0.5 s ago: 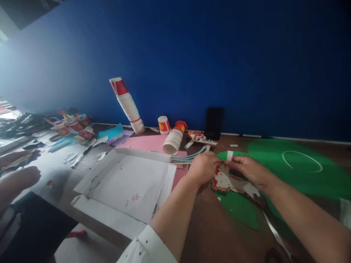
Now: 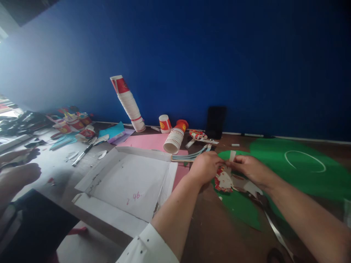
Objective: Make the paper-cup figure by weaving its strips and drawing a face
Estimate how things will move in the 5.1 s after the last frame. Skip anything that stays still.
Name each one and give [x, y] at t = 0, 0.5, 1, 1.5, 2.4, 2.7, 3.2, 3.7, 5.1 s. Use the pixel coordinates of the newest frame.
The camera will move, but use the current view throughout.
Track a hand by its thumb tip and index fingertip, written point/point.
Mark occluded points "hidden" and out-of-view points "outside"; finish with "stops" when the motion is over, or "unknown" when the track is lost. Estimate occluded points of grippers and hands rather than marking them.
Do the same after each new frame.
thin wooden stick: [184, 161] [184, 162] [185, 163] [184, 165] [184, 165] [184, 165] [184, 165] [184, 164] [174, 162]
left hand: [221, 162]/[225, 164] [222, 163]/[223, 165] [221, 163]/[221, 166] [222, 163]/[224, 166] [219, 162]/[221, 166] [219, 163]/[221, 166] [218, 164]/[220, 166] [217, 163]/[218, 166] [210, 159]/[211, 161]
right hand: [223, 163]/[226, 166] [221, 165]/[225, 166] [222, 163]/[226, 165] [222, 164]/[225, 158] [223, 160]/[225, 165] [220, 164]/[233, 171] [220, 165]/[225, 170] [220, 164]/[232, 172] [223, 159]/[230, 168]

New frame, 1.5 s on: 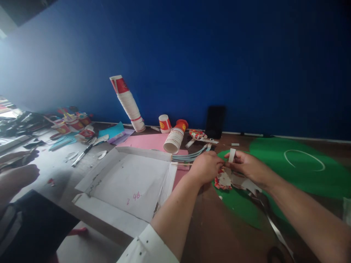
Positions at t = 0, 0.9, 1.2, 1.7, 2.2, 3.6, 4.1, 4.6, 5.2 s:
thin wooden stick: [184, 164] [184, 164] [184, 165] [184, 164] [184, 164] [174, 162] [180, 165] stops
left hand: [222, 162]/[224, 165] [219, 161]/[221, 165] [219, 162]/[221, 166] [218, 163]/[220, 166] [217, 163]/[218, 166] [210, 158]/[211, 160] [220, 154]/[220, 151] [219, 155]/[221, 154] [217, 156]/[220, 154]
right hand: [222, 163]/[225, 158] [223, 160]/[225, 165] [220, 163]/[233, 171] [220, 164]/[225, 170] [220, 163]/[232, 171] [223, 158]/[230, 168] [223, 157]/[217, 156] [220, 159]/[217, 160] [219, 159]/[220, 159]

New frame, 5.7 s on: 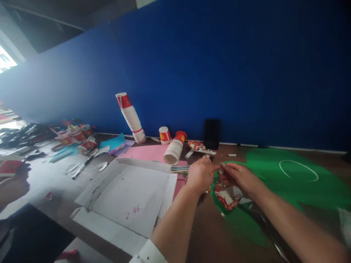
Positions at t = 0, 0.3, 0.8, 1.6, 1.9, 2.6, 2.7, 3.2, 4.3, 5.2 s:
left hand: [215, 168]/[220, 167] [216, 168]/[222, 168] [218, 169]/[220, 171] [217, 170]/[218, 172] stops
right hand: [219, 164]/[221, 170] [219, 167]/[222, 170] [217, 170]/[219, 170] stops

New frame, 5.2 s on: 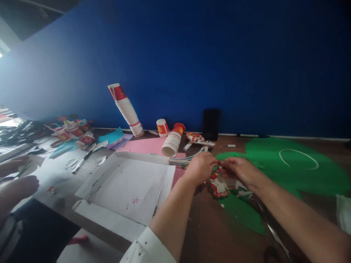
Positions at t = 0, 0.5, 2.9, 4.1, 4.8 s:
red and white woven paper-cup figure: [219, 185] [221, 182] [223, 180] stops

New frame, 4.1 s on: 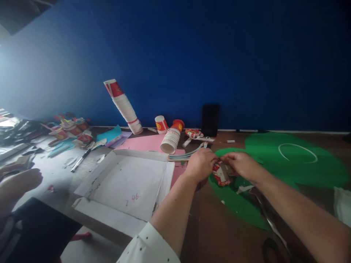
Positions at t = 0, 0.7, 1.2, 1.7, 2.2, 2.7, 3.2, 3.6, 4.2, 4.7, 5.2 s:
red and white woven paper-cup figure: [222, 174] [221, 173] [222, 173] [222, 175] [221, 175] [221, 174] [220, 174] [220, 173] [225, 163] [223, 161] [221, 164]
left hand: [216, 159]/[218, 161] [214, 159]/[217, 161] [214, 159]/[217, 162] [212, 160]/[216, 164] [211, 161]/[215, 163] [210, 161]/[214, 163] [211, 161]/[214, 163] [210, 161]/[213, 163] [205, 156]/[206, 155] [219, 155]/[211, 146] [215, 158]/[216, 154]
right hand: [217, 157]/[221, 164] [218, 159]/[220, 163] [217, 157]/[221, 165] [217, 161]/[221, 168] [218, 162]/[219, 167] [217, 160]/[219, 168] [218, 163]/[217, 167] [218, 163]/[217, 167] [228, 153]/[224, 155] [229, 147]/[225, 148] [220, 157]/[218, 147]

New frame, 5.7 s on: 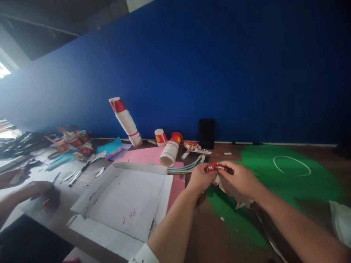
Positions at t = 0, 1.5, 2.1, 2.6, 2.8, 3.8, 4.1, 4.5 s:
red and white woven paper-cup figure: [222, 183] [226, 194] [229, 196] [229, 195] [230, 196] [232, 201] stops
right hand: [219, 169]/[215, 167] [216, 176]/[217, 176] [216, 173]/[215, 174] [216, 173]/[215, 174] [215, 175]/[213, 172] [215, 174]/[214, 176] stops

